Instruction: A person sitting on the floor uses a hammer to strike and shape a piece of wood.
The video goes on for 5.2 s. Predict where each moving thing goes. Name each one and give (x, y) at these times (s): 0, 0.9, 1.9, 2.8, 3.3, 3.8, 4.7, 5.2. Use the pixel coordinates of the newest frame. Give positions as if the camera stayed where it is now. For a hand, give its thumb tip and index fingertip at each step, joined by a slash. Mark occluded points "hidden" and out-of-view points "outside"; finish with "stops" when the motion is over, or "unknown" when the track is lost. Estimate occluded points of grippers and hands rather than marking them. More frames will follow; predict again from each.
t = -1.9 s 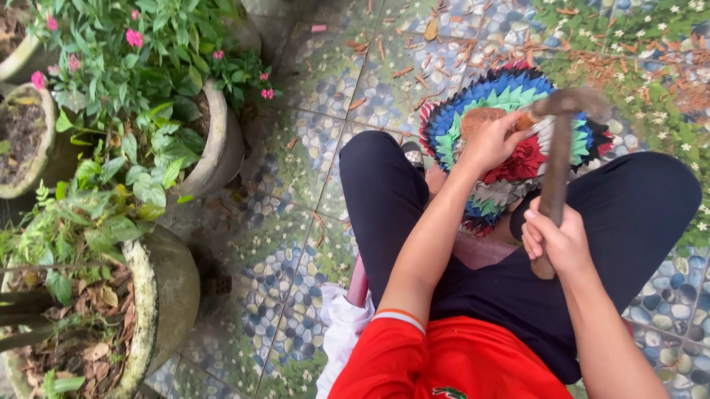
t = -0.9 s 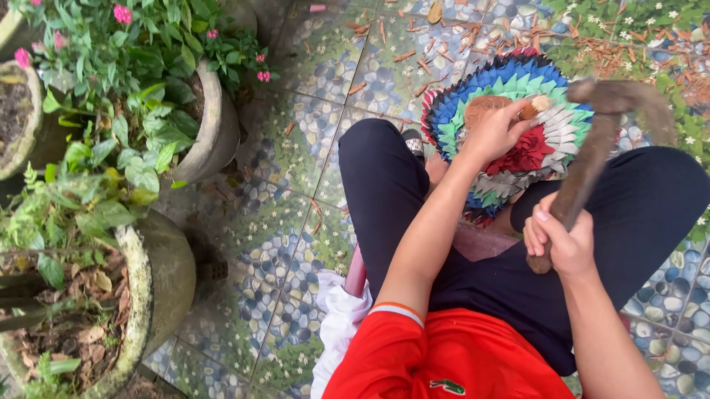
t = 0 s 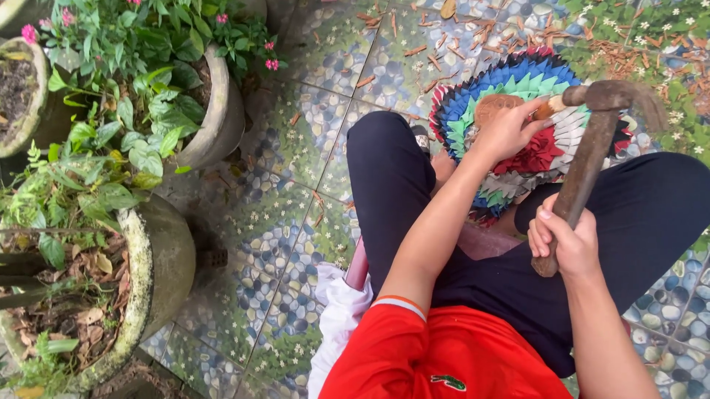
claw hammer with wooden handle: (588, 157) (596, 158) (589, 154) (598, 157) (573, 156) (588, 155) (582, 153) (628, 161)
right hand: (539, 211)/(542, 216) (542, 211)/(547, 221) (540, 209)/(545, 218) (538, 210)/(540, 217) (532, 210)/(538, 221) (537, 210)/(541, 220) (535, 207)/(541, 213) (552, 208)/(556, 214)

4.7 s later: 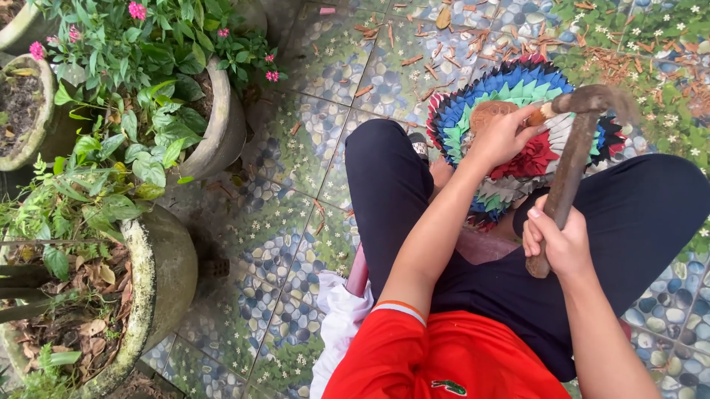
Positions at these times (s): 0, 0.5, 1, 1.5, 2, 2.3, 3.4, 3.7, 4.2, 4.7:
claw hammer with wooden handle: (574, 156) (617, 163) (560, 160) (563, 160) (561, 161) (573, 156) (577, 158) (600, 165) (567, 157) (586, 167)
left hand: (540, 127)/(545, 107) (540, 126)/(543, 101) (541, 127)/(546, 118) (544, 132)/(543, 112) (538, 129)/(543, 117) (547, 128)/(539, 120) (555, 122)/(539, 122) (552, 130)/(544, 120) (549, 131)/(548, 120) (550, 120)/(545, 103)
right hand: (530, 209)/(536, 216) (546, 210)/(550, 215) (524, 213)/(536, 227) (527, 213)/(532, 228) (523, 212)/(535, 230) (532, 209)/(538, 220) (529, 212)/(534, 220) (541, 211)/(542, 217) (528, 206)/(531, 209) (535, 216)/(540, 221)

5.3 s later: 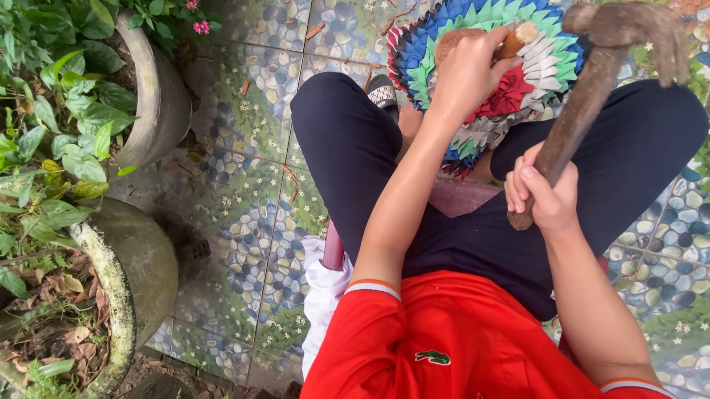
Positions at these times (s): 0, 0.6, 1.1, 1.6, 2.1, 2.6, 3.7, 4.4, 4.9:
claw hammer with wooden handle: (585, 99) (561, 93) (574, 100) (579, 97) (574, 91) (539, 98) (547, 97) (605, 119) (612, 109)
chisel with orange wooden handle: (509, 47) (508, 54) (508, 52) (524, 55) (522, 58) (515, 61) (511, 51) (512, 47) (517, 48)
left hand: (519, 59)/(507, 45) (521, 66)/(503, 63) (522, 64)/(509, 47) (539, 62)/(526, 51) (535, 67)/(519, 64) (527, 69)/(522, 65) (521, 58)/(515, 47) (523, 58)/(513, 41) (520, 60)/(514, 39)
right hand: (521, 166)/(523, 170) (514, 167)/(519, 170) (517, 169)/(520, 173) (515, 159)/(523, 168) (520, 153)/(528, 165) (506, 159)/(512, 173) (502, 162)/(513, 176) (516, 164)/(521, 170) (513, 156)/(525, 165)

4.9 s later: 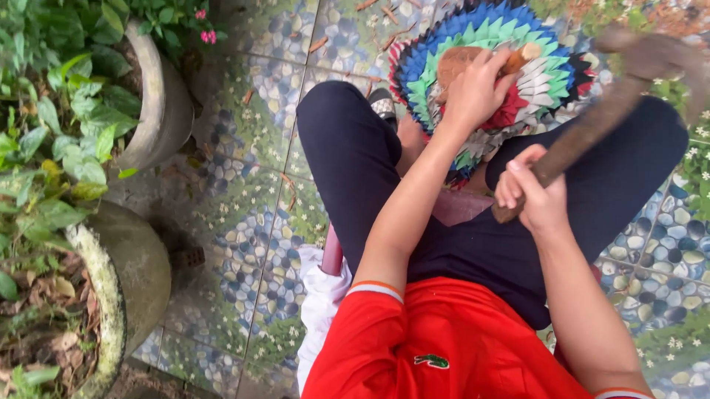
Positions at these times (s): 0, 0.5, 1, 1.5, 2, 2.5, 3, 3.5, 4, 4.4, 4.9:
claw hammer with wooden handle: (601, 120) (555, 119) (556, 104) (543, 115) (588, 121) (592, 119) (549, 108) (580, 114) (606, 116) (600, 124) (579, 118)
right hand: (508, 163)/(520, 172) (495, 164)/(510, 180) (524, 156)/(515, 170) (547, 158)/(511, 181) (554, 188)/(525, 181) (518, 164)/(523, 177) (510, 166)/(512, 176) (522, 180)/(525, 181) (537, 175)/(535, 180) (527, 176)/(529, 179) (513, 172)/(520, 177)

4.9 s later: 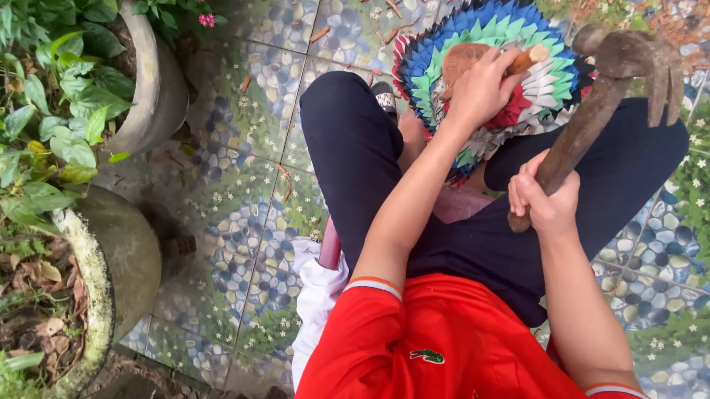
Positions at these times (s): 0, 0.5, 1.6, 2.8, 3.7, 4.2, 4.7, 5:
claw hammer with wooden handle: (588, 120) (591, 112) (589, 119) (591, 117) (560, 109) (577, 111) (562, 110) (556, 111)
right hand: (519, 172)/(526, 177) (525, 167)/(531, 176) (536, 186)/(530, 182) (533, 179)/(531, 177) (514, 171)/(517, 174) (525, 177)/(523, 175) (524, 167)/(517, 171) (516, 168)/(515, 172)

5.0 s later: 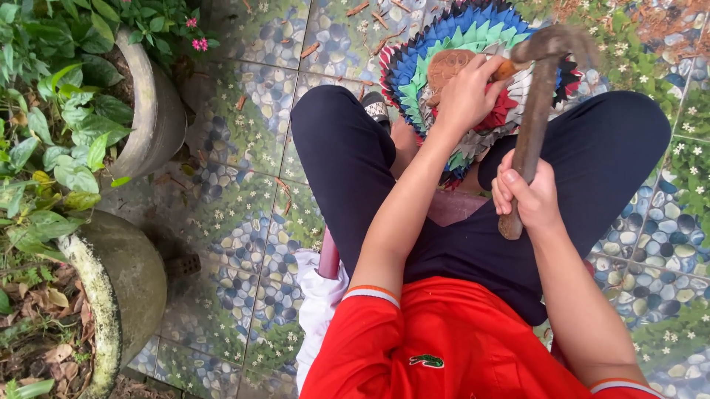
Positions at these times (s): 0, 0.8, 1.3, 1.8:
claw hammer with wooden handle: (536, 111) (548, 109) (541, 109) (551, 107)

